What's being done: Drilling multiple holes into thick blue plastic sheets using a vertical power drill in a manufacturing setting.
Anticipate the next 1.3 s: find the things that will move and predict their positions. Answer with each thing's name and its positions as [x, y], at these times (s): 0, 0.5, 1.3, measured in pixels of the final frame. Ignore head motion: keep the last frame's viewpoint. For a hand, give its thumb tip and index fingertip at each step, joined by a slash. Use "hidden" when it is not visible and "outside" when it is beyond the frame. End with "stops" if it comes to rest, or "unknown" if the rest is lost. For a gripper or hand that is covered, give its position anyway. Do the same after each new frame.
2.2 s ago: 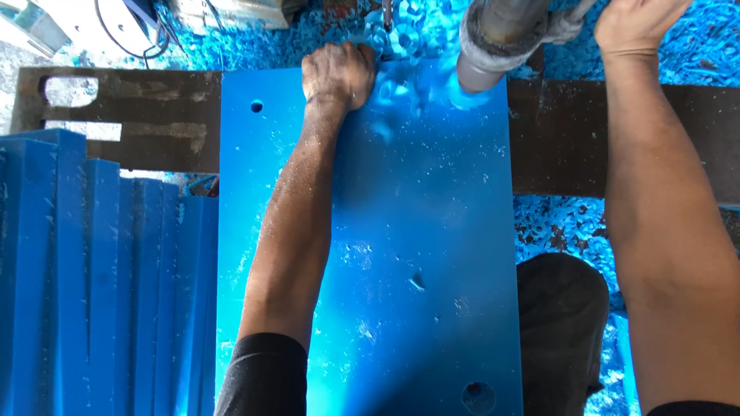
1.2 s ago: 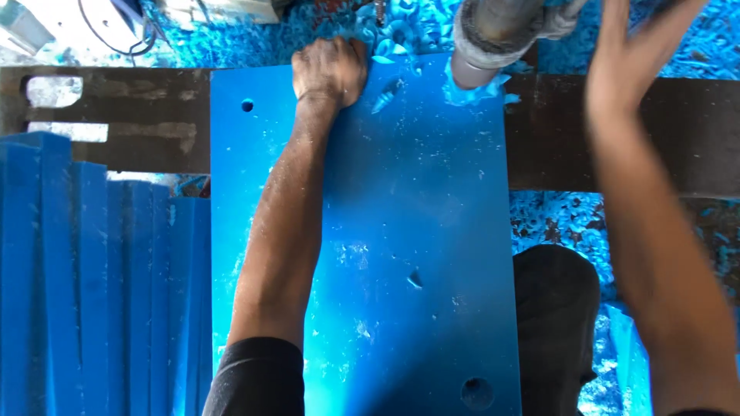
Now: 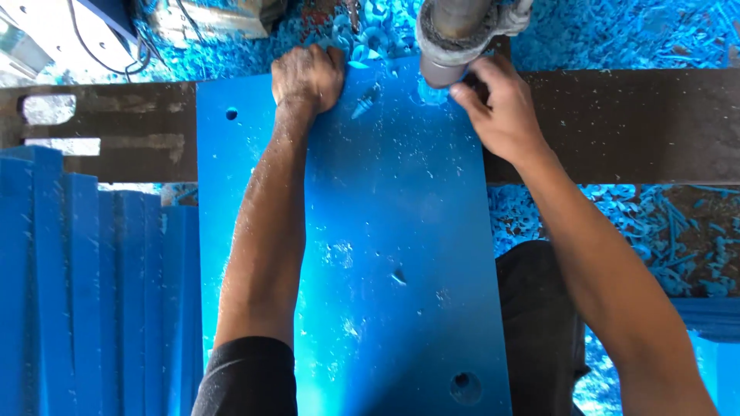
right hand: [457, 87]/[466, 62] [605, 208]/[614, 176] [472, 161]/[488, 166]

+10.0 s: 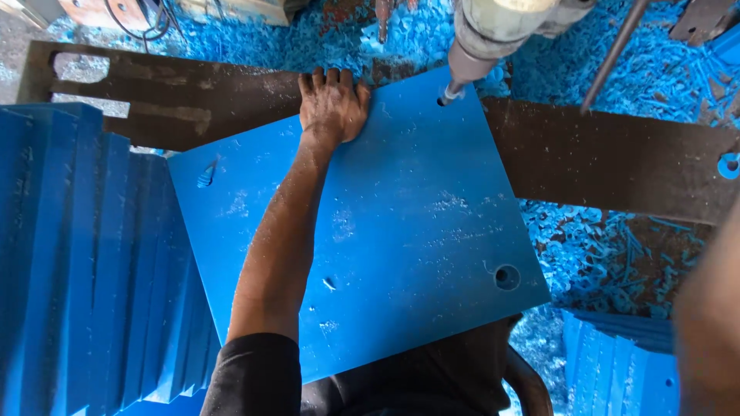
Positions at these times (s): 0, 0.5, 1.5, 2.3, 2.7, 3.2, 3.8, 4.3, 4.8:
metal drill press feed lever: [613, 55] [635, 76] hidden [643, 20] [645, 24] [654, 33] [649, 39] [642, 31] [640, 24]
right hand: [702, 148]/[695, 134] [582, 184]/[615, 138] [646, 37]/[637, 73] [626, 24]/[614, 46] [622, 21]/[615, 42] [630, 34]/[632, 61] [614, 52]/[611, 100] [611, 43]/[608, 90] [608, 42]/[600, 85]

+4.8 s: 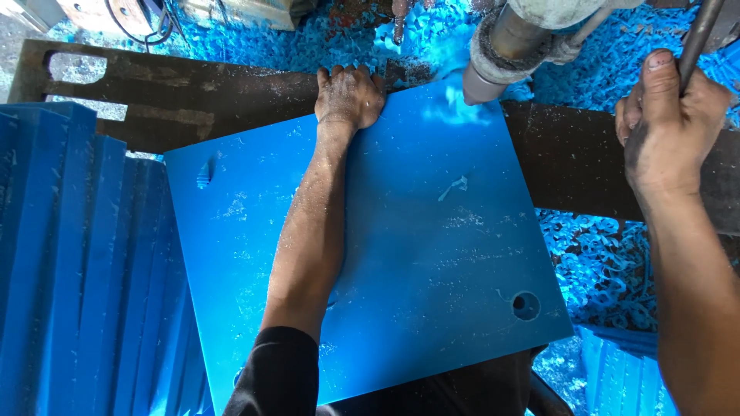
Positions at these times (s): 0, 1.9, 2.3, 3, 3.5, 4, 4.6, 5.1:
metal drill press feed lever: [698, 40] hidden [693, 57] [680, 54] [672, 85] [672, 85] [672, 85] [684, 81]
curly strand of blue plastic shavings: hidden hidden hidden [488, 123] [483, 123] [551, 138] [626, 154] [645, 178]
left hand: [375, 76]/[360, 84] [381, 86]/[370, 85] [381, 80]/[367, 88] [381, 80]/[365, 87] [380, 81]/[364, 87] [384, 82]/[368, 90] [384, 81]/[369, 93] [385, 88]/[370, 96]
right hand: [655, 57]/[641, 102] [661, 78]/[639, 108] [657, 51]/[639, 95] [650, 43]/[638, 86] [480, 138]/[518, 121] [590, 209]/[633, 183] [634, 183]/[648, 186] outside

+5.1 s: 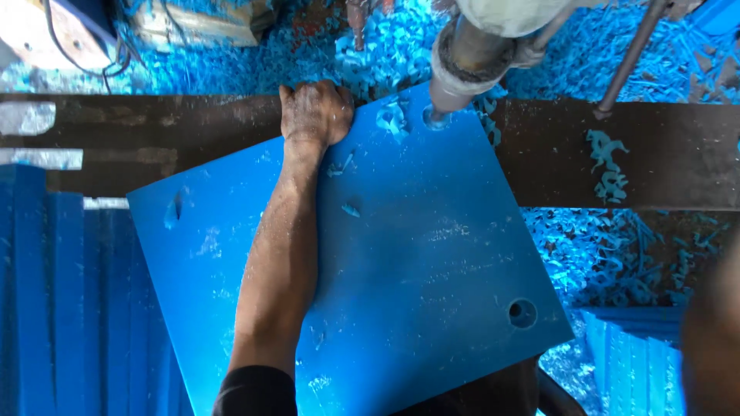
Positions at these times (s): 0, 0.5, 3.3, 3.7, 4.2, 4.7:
thick blue plastic sheet with corner holes: [350, 260] [344, 255] [336, 258] [336, 256] [341, 248] [333, 247]
metal drill press feed lever: [630, 58] [619, 44] hidden [575, 15] hidden hidden
right hand: [681, 7]/outside outside unknown

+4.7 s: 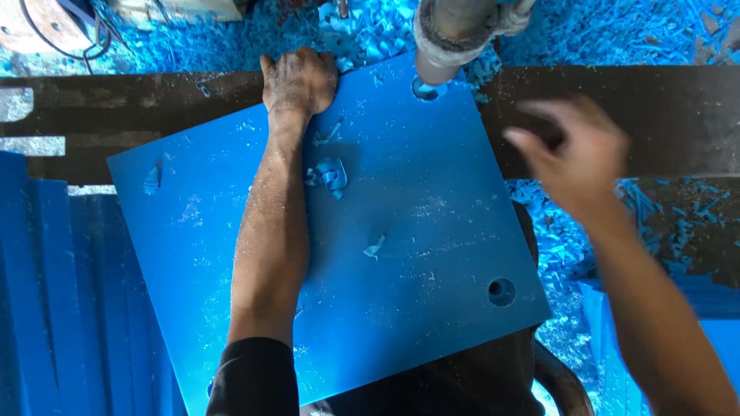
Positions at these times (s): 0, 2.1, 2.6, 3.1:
small cluster of blue plastic curls: [330, 176] [330, 176] [330, 176] [308, 150]
left hand: [325, 61]/[315, 74] [323, 63]/[316, 75] [324, 66]/[314, 76] [382, 194]/[363, 159]

